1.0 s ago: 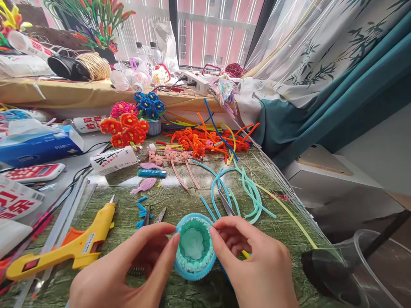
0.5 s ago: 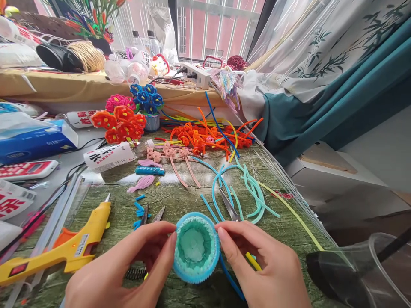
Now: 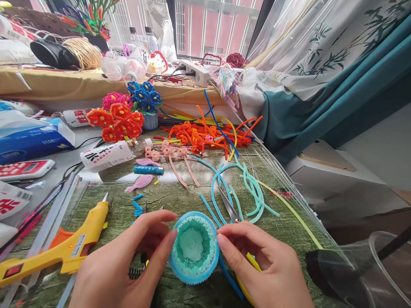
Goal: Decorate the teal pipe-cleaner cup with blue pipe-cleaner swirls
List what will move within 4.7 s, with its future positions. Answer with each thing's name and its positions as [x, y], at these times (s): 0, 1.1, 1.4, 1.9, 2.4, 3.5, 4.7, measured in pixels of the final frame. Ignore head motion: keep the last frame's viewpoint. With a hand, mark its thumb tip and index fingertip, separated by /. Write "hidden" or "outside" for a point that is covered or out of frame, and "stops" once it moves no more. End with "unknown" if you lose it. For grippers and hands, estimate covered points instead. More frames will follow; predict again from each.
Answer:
left hand: [178, 238]/[171, 225] [175, 240]/[171, 217] [182, 260]/[184, 218] [186, 262]/[188, 220] [183, 262]/[188, 221] [182, 265]/[185, 218] [200, 283]/[214, 241]

